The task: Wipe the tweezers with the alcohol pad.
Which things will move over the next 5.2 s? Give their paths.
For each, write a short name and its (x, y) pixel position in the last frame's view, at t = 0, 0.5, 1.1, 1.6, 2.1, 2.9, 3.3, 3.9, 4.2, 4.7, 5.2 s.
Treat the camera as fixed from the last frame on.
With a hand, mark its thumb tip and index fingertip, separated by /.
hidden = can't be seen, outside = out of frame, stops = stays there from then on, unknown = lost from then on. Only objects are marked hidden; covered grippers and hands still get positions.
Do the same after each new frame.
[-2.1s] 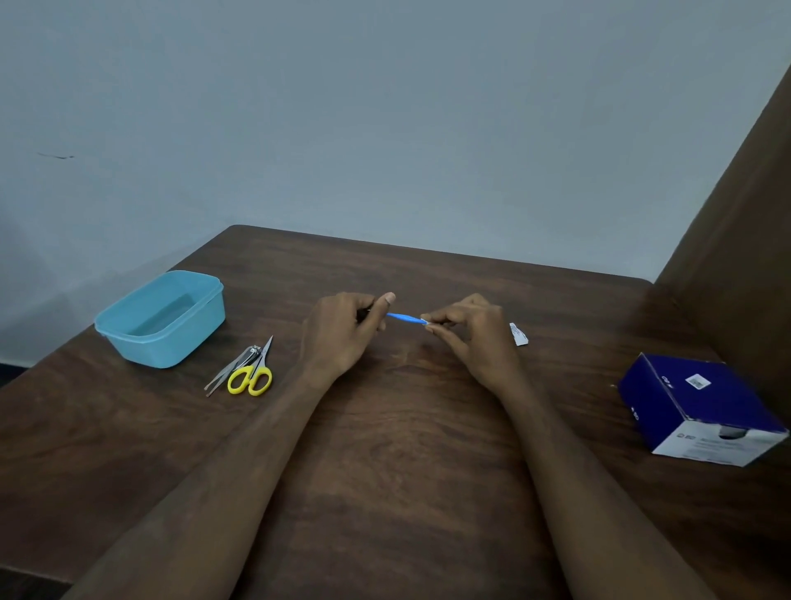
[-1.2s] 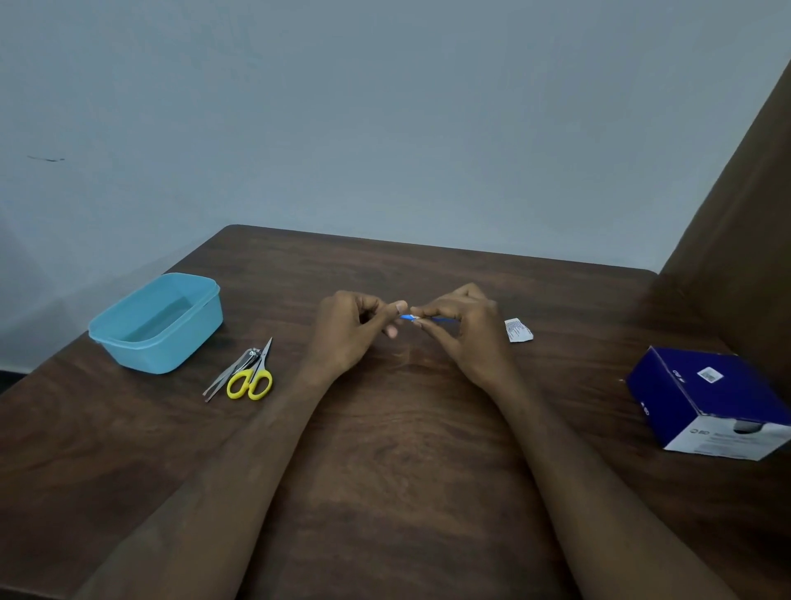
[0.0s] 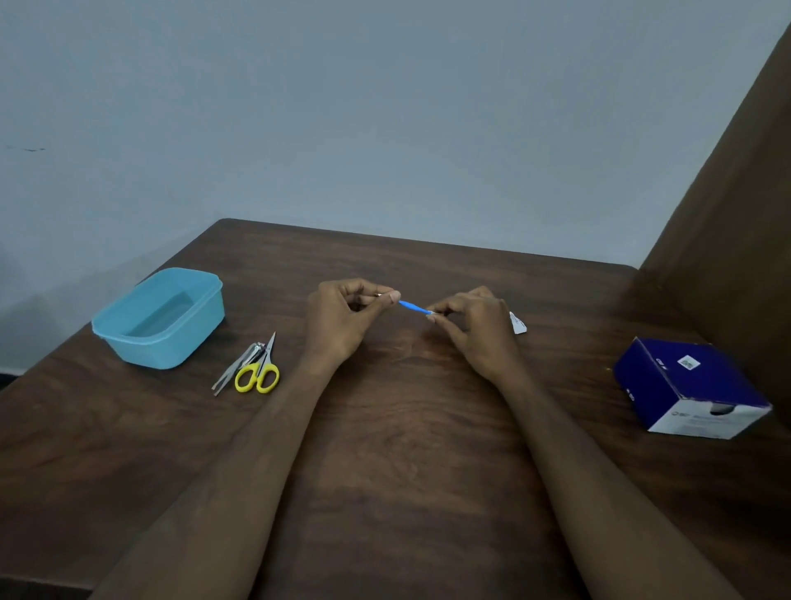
blue-handled needle tool: (412, 307) (421, 308) (418, 305) (431, 317) (426, 315) (431, 291) (434, 294) (429, 280) (434, 283) (428, 285) (407, 296)
white alcohol pad: (430, 314) (431, 312) (435, 309) (424, 315) (432, 300) (445, 274) (477, 263) (428, 278) (432, 281) (416, 297) (410, 308)
left hand: (398, 292)/(394, 293) (408, 302)/(404, 296) (391, 297)/(392, 297) (412, 296)/(400, 314) (413, 296)/(408, 312) (415, 313)/(413, 311) (409, 314)/(407, 313) (408, 306)/(408, 307) (411, 312)/(408, 314) (414, 314)/(401, 314) (405, 293)/(407, 291)
right hand: (432, 315)/(430, 312) (434, 313)/(431, 310) (437, 312)/(435, 309) (427, 316)/(424, 310) (416, 313)/(420, 312) (447, 273)/(443, 273) (480, 259)/(473, 266) (441, 278)/(426, 276) (432, 284)/(428, 284) (411, 301)/(409, 307) (403, 311)/(403, 322)

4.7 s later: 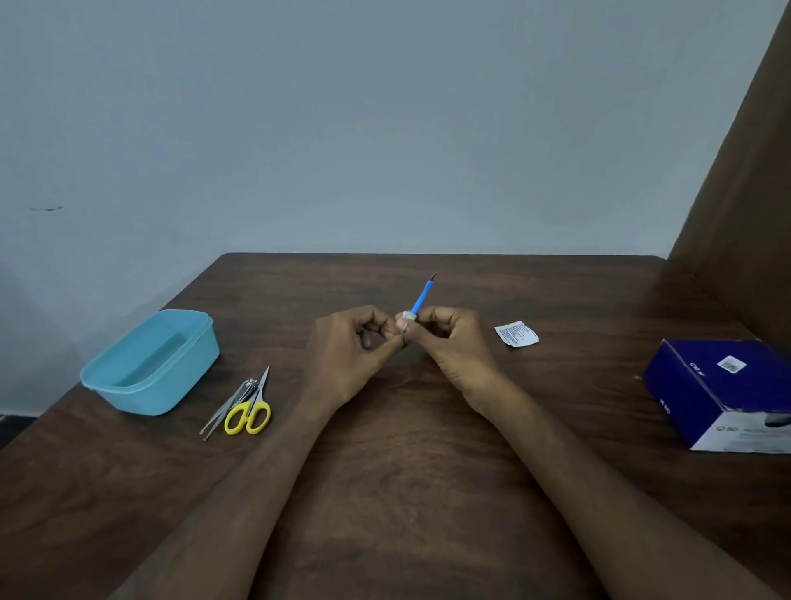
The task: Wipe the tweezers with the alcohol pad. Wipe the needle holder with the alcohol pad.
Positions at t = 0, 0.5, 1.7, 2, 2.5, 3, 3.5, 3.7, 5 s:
blue-handled needle tool: (419, 303) (397, 317) (121, 322) (141, 365) hidden hidden hidden hidden hidden
white alcohol pad: (407, 317) (401, 329) (333, 364) (328, 373) (335, 368) (338, 376) (340, 377) (368, 354) (431, 300)
metal tweezers: (222, 409) (222, 409) (222, 409) (222, 409) (222, 409) (236, 394) (211, 392) (268, 356) (422, 313)
yellow-handled scissors: (252, 407) (252, 407) (252, 407) (252, 407) (252, 407) (252, 407) (240, 415) stops
left hand: (407, 335)/(393, 336) (394, 314)/(396, 312) (130, 307)/(122, 301) (149, 349)/(138, 345) (162, 326)/(155, 324) (216, 405)/(211, 410) (187, 411)/(182, 426) (266, 375)/(257, 385) (416, 324)/(413, 328)
right hand: (403, 322)/(401, 329) (394, 334)/(396, 345) (335, 361)/(320, 362) (329, 369)/(313, 376) (337, 363)/(319, 371) (339, 373)/(324, 384) (341, 372)/(327, 383) (367, 353)/(358, 350) (436, 308)/(434, 298)

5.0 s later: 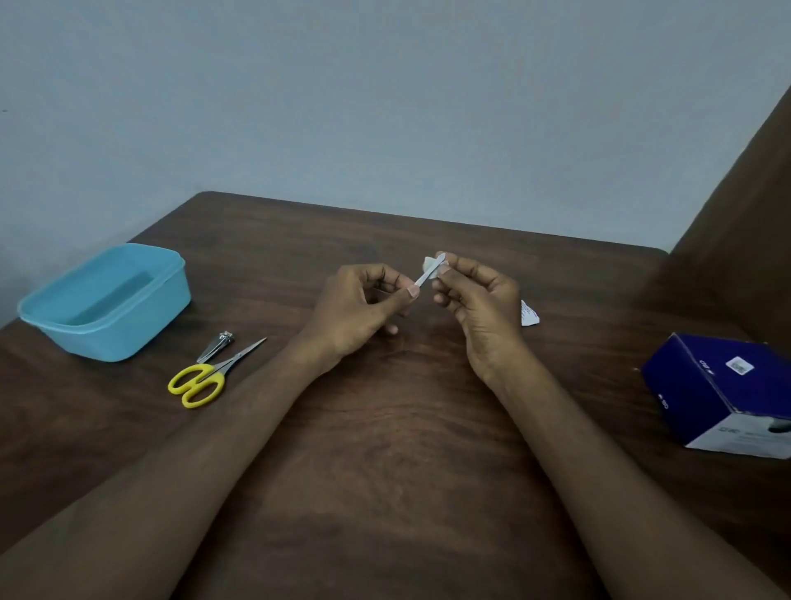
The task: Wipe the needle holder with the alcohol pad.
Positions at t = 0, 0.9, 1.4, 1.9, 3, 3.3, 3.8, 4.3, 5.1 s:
white alcohol pad: (434, 266) (458, 266) (428, 281) (446, 285) (436, 287) (423, 288) (427, 294) (423, 292) (424, 283)
metal tweezers: (423, 278) (423, 284) (415, 284) (419, 284) (416, 283) (408, 288) (407, 291) (406, 291) (413, 277)
left hand: (416, 290)/(412, 294) (413, 289)/(409, 294) (411, 288)/(409, 289) (408, 280)/(403, 286) (406, 279)/(405, 278) (405, 280)/(405, 281) (405, 284)/(403, 283) (403, 282)/(402, 281) (408, 272)/(407, 267)
right hand: (439, 275)/(438, 264) (451, 270)/(464, 264) (438, 289)/(432, 271) (448, 291)/(447, 273) (451, 292)/(438, 281) (436, 301)/(431, 289) (430, 306)/(433, 298) (434, 308)/(428, 293) (423, 292)/(431, 288)

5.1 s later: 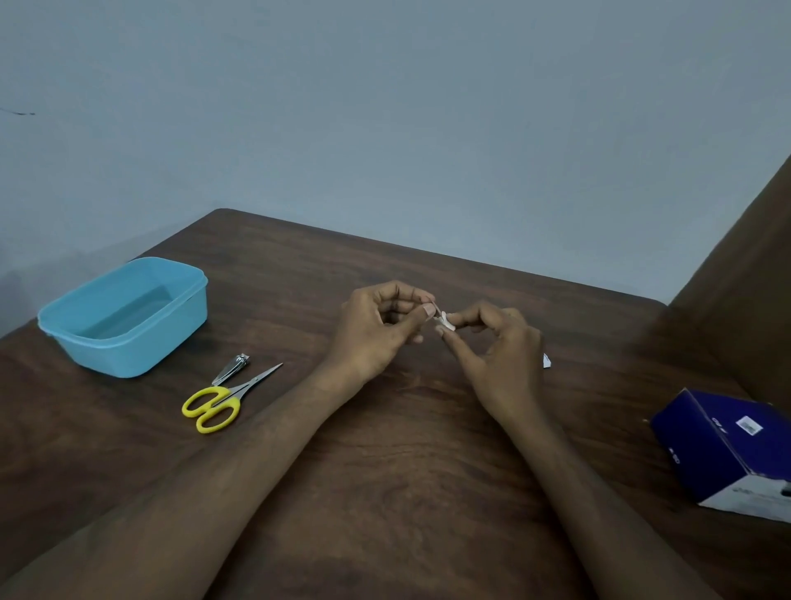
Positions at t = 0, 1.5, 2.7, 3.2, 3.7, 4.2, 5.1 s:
white alcohol pad: (445, 320) (469, 306) (487, 294) (459, 304) (475, 291) (439, 309) (442, 310)
metal tweezers: (436, 314) (461, 307) (457, 300) (456, 298) (462, 310) (455, 297) (448, 297)
left hand: (430, 309)/(429, 304) (434, 308)/(442, 314) (434, 317)/(436, 312) (435, 316)/(438, 314) (442, 328)/(442, 322) (439, 321)/(437, 321) (447, 328)/(437, 313)
right hand: (442, 330)/(452, 326) (456, 306)/(463, 308) (482, 297)/(489, 295) (461, 306)/(458, 305) (478, 300)/(482, 296) (447, 319)/(453, 317) (448, 312)/(448, 320)

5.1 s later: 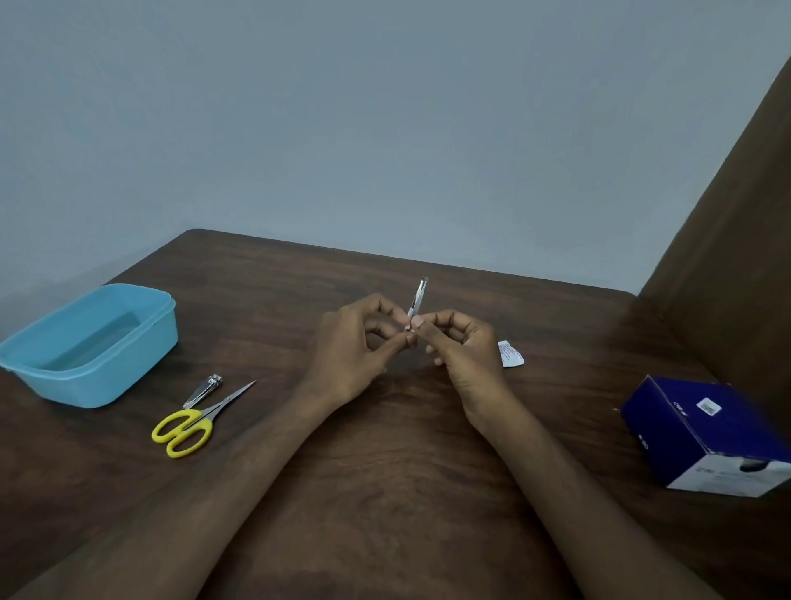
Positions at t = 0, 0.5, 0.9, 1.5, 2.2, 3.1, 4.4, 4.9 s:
white alcohol pad: (412, 317) (417, 317) (417, 319) (414, 326) (430, 315) (453, 304) (442, 314) (469, 294)
metal tweezers: (417, 303) (422, 306) (421, 306) (419, 314) (422, 320) (430, 326) (418, 308) (426, 320)
left hand: (417, 334)/(406, 320) (417, 332)/(408, 313) (413, 331)/(401, 311) (408, 338)/(407, 329) (410, 344)/(415, 321) (415, 343)/(411, 356) (399, 321)/(414, 333) (404, 331)/(412, 345)
right hand: (417, 318)/(418, 326) (423, 317)/(424, 319) (416, 320)/(423, 321) (407, 329)/(425, 321) (427, 314)/(447, 311) (450, 305)/(466, 300) (434, 314)/(447, 312) (470, 300)/(477, 302)

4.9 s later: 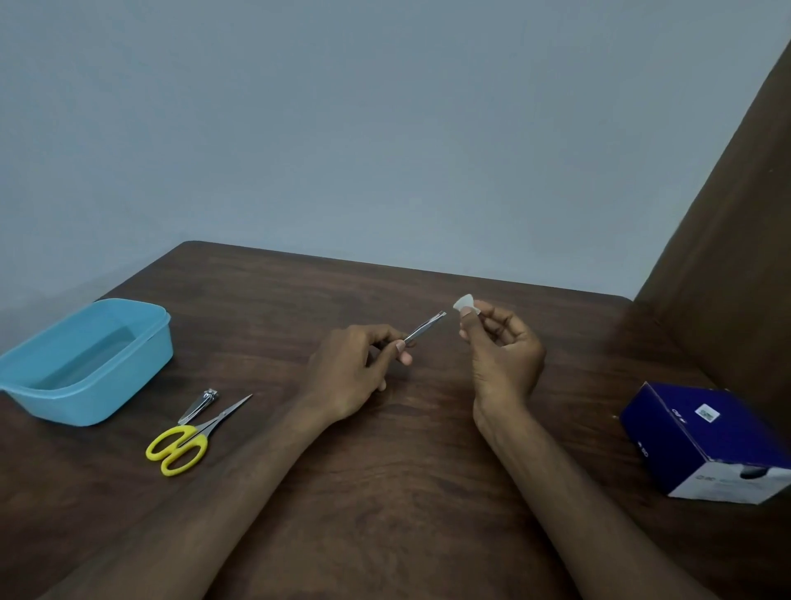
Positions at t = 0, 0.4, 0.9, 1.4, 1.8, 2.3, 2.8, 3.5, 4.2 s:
white alcohol pad: (465, 303) (447, 308) (445, 309) (448, 313) (442, 314) (419, 320) (425, 328) (417, 335) (412, 347)
left hand: (401, 341)/(409, 355) (400, 337)/(410, 347) (398, 337)/(406, 348) (397, 338)/(406, 348) (398, 338)/(405, 350) (398, 336)/(408, 347) (406, 343)/(416, 320) (408, 353)/(411, 332) (402, 352)/(397, 346)
right hand: (466, 309)/(473, 310) (446, 316)/(450, 309) (441, 318)/(444, 313) (444, 324)/(446, 320) (437, 322)/(440, 317) (419, 325)/(415, 331) (428, 328)/(424, 338) (420, 336)/(423, 338) (413, 332)/(418, 347)

